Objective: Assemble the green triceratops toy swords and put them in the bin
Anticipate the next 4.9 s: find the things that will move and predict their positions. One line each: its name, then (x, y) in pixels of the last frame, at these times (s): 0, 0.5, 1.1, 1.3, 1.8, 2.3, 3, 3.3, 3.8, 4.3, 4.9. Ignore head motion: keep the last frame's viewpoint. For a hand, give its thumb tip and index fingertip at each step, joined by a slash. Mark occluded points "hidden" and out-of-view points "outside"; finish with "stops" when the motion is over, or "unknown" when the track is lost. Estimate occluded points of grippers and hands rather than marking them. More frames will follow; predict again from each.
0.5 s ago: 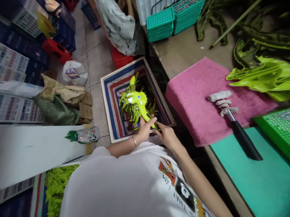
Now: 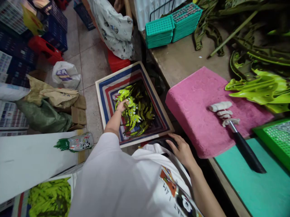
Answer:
green triceratops shell half with olive spine: hidden hidden (254, 80) (254, 80) (269, 63) outside (283, 190) (280, 200) (286, 198) outside (289, 200)
hammer with cloth-wrapped head: (237, 136) (237, 136) (237, 136) (237, 136) (237, 136) (243, 124) (250, 117) stops
left hand: (125, 96)/(126, 96) (131, 97)/(129, 97) (251, 65)/(263, 68) (249, 67)/(254, 72) (266, 68)/(272, 53) outside (261, 173)/(278, 173) (255, 175)/(271, 178) (265, 182)/(279, 184) (265, 181)/(281, 183) (267, 184)/(278, 184)
right hand: (167, 140)/(167, 135) (171, 145)/(169, 140) (206, 180)/(202, 165) (212, 182)/(206, 166) outside (254, 143)/(246, 130) outside outside outside outside outside

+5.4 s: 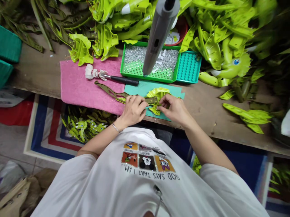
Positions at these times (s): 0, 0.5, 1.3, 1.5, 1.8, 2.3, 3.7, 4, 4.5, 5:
green triceratops shell half with olive spine: (156, 98) (158, 99) (162, 98) stops
left hand: (146, 108)/(146, 105) (148, 105)/(146, 107) (150, 104)/(150, 106) (151, 104)/(152, 104) (148, 106)/(151, 105) (149, 107)/(155, 106) (146, 112)/(155, 110) (147, 113)/(153, 113) (150, 122)/(153, 116) (149, 124)/(154, 116)
right hand: (158, 108)/(161, 105) (160, 107)/(161, 106) (155, 109)/(157, 105) (158, 109)/(158, 106) (158, 108)/(157, 106) (158, 109)/(160, 105) (160, 115)/(160, 114) (159, 115)/(158, 112) (162, 116)/(162, 115) (160, 114)/(161, 114)

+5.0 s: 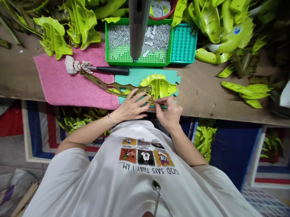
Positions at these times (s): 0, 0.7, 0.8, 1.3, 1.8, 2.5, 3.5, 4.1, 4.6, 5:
green triceratops shell half with olive spine: (157, 86) (155, 85) (155, 86) (156, 86) (156, 86) (156, 87) (154, 86) (154, 87) (155, 86) (157, 79)
green triceratops shell half with blue eye: hidden hidden hidden hidden hidden hidden outside outside hidden (164, 92)
left hand: (146, 115)/(150, 106) (148, 115)/(153, 102) (148, 114)/(153, 101) (148, 112)/(151, 101) (147, 111)/(151, 102) (150, 112)/(154, 101) (150, 109)/(153, 101) (151, 108)/(154, 100) (151, 109)/(154, 101) (149, 111)/(146, 104)
right hand: (156, 103)/(157, 103) (156, 101)/(165, 101) (156, 101)/(165, 101) (156, 101)/(163, 102) (156, 101)/(163, 102) (156, 102)/(161, 104) outside outside (230, 21)/outside (123, 98)/(122, 86)

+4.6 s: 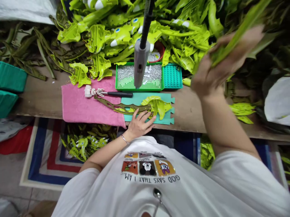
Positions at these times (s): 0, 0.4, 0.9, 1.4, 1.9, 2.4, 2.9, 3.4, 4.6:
green triceratops shell half with olive spine: (155, 106) (156, 100) (153, 100) (152, 101) hidden hidden hidden hidden hidden
green triceratops shell half with blue eye: (229, 42) (162, 111) (159, 111) (159, 112) (157, 108) (155, 107) (155, 107) (155, 107) (161, 100)
left hand: (153, 125)/(155, 118) (151, 127)/(148, 121) (152, 126)/(150, 124) (151, 127)/(150, 124) (144, 122)/(145, 114) (142, 114)/(141, 106) (143, 113)/(141, 107) (142, 113)/(142, 106) (120, 103)/(122, 97)
right hand: (195, 72)/(202, 50) (129, 116)/(129, 106) (174, 117)/(170, 112) (174, 117)/(170, 111) (173, 109)/(169, 106) (171, 108)/(166, 105) (171, 108)/(166, 106) (166, 104)/(167, 104) (127, 104)/(125, 100)

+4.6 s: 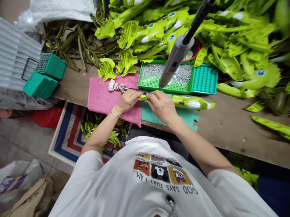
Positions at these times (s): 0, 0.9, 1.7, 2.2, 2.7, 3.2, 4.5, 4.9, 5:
green triceratops shell half with blue eye: (188, 102) (181, 117) (181, 117) (179, 117) (180, 117) (179, 114) (173, 111) stops
left hand: (141, 99)/(142, 93) (168, 120)/(171, 105) (172, 129)/(168, 119) (172, 127)/(165, 121) (170, 118)/(168, 116) (166, 113)/(171, 106) (172, 127)/(181, 101) (169, 125)/(182, 103) (168, 124)/(180, 103)
right hand: (148, 101)/(147, 97) (204, 103)/(201, 107) (208, 103)/(204, 108) (207, 103)/(203, 108) (207, 104)/(203, 109) (199, 102)/(197, 103) (238, 108)/(243, 115) (242, 105)/(251, 111) (234, 106)/(248, 100)

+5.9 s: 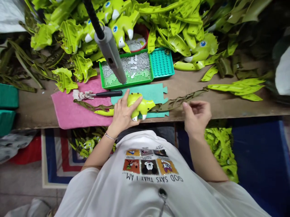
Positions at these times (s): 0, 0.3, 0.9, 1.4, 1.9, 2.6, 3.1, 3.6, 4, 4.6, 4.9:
green triceratops shell half with blue eye: (138, 107) (137, 107) (132, 107) (134, 107) (133, 110) (134, 111) (121, 110) (110, 109) (115, 105) (121, 107) (117, 111)
long olive perforated blade piece: (179, 101) (177, 97) (179, 85) (188, 88) (184, 92) (179, 94) (182, 91) (170, 98) (166, 97) (169, 100) (169, 100)
small olive cover piece: hidden hidden hidden hidden hidden hidden hidden (252, 61) (226, 66) (139, 112) (140, 113)
left hand: (138, 118)/(141, 98) (137, 118)/(141, 99) (133, 117)/(134, 99) (136, 119)/(139, 102) (135, 121)/(139, 104) (137, 121)/(141, 103) (126, 123)/(124, 114) (119, 115)/(114, 105) (125, 112)/(119, 103) (132, 114)/(127, 104) (134, 115)/(127, 107)
right hand: (180, 104)/(186, 104) (175, 104)/(176, 105) (160, 99)/(163, 99) (159, 98)/(151, 100) (144, 112)/(148, 106) (145, 111)/(147, 106) (141, 108)/(141, 103) (162, 103)/(158, 99) (225, 68)/(228, 61) (145, 115)/(139, 112) (142, 116)/(136, 108)

